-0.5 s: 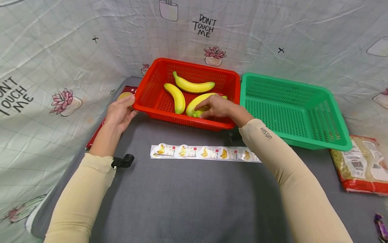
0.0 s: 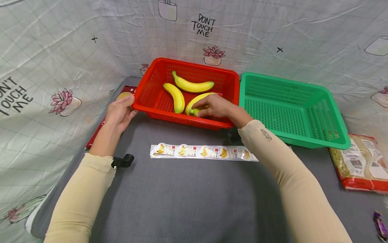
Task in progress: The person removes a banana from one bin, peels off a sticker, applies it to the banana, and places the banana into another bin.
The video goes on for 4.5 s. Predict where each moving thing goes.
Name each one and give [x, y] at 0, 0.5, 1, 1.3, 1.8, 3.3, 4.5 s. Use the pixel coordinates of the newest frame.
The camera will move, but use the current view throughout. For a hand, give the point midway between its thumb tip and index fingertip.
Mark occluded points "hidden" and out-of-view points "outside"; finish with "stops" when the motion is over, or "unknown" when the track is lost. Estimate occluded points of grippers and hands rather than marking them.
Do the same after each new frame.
yellow banana with green stem: [206, 109] [204, 107] [213, 103] [219, 119] [222, 167] [218, 186] [219, 191]
left hand: [132, 94] [132, 93] [132, 93] [133, 93] [133, 93] [158, 142] [163, 150]
right hand: [193, 112] [193, 104] [202, 102] [208, 122] [211, 169] [202, 180] [199, 178]

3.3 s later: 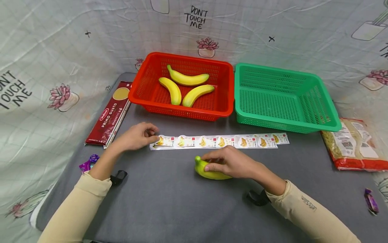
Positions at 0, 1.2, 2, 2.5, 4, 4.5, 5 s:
white banana label sticker: [164, 141] [167, 140] [171, 135] [168, 132] [170, 136] [172, 135] [193, 129]
left hand: [156, 135] [161, 142] [164, 135] [166, 133] [166, 129] [163, 133] [160, 136]
right hand: [201, 167] [198, 166] [200, 140] [172, 133] [171, 137] [174, 135] [196, 131]

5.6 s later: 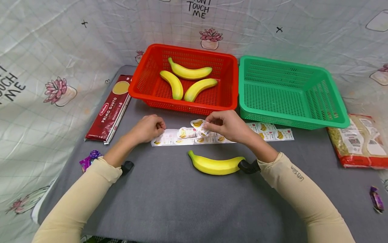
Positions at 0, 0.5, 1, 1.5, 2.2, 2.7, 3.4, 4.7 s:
white banana label sticker: [201, 126] [203, 127] [204, 130] [210, 130] [216, 147] [220, 162] [220, 164] [219, 165]
left hand: [162, 129] [186, 123] [199, 129] [202, 129] [208, 148] [214, 162] [213, 161] [214, 167]
right hand: [204, 128] [205, 129] [206, 132] [214, 134] [226, 154] [229, 168] [228, 170] [223, 169]

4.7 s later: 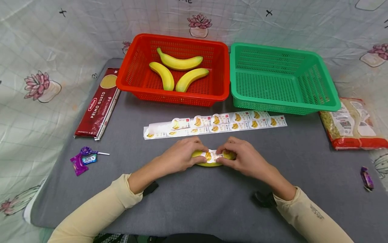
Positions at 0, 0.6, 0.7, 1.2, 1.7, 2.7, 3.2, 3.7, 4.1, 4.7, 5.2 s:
yellow banana with green stem: [211, 159] [211, 158] [211, 158] [212, 158] [213, 157] [213, 156] [227, 140] [279, 85] [300, 89] [297, 102] [294, 102]
white banana label sticker: [212, 156] [213, 156] [213, 156] [214, 156] [214, 155] [213, 155] [227, 138] [281, 81] [304, 86] [302, 103] [298, 103]
left hand: [207, 158] [206, 156] [206, 156] [206, 157] [205, 156] [205, 155] [216, 140] [267, 85] [290, 89] [288, 104] [283, 102]
right hand: [217, 159] [220, 156] [220, 156] [226, 152] [323, 87] [337, 99] [338, 99] [340, 100] stops

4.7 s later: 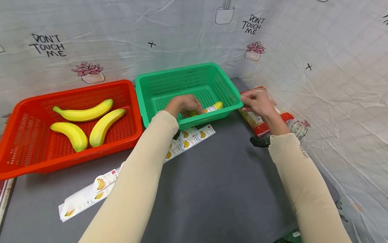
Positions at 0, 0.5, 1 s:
left hand: [201, 113] [199, 113] [192, 90]

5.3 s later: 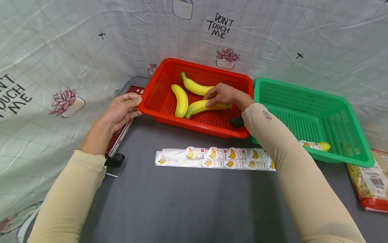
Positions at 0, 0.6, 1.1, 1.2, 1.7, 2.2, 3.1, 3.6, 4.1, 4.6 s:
yellow banana with green stem: [208, 105] [214, 94] [240, 111] [246, 125] [240, 179] [235, 180] stops
white strip of banana stickers: [221, 154] [221, 154] [221, 154] [221, 154] [221, 154] [221, 154] [221, 154] [221, 154] [227, 150] [228, 147]
left hand: [140, 98] [142, 97] [143, 96] [143, 96] [145, 96] [145, 96] [169, 132] [186, 148] stops
right hand: [204, 103] [211, 91] [242, 110] [248, 123] [243, 178] [237, 181] stops

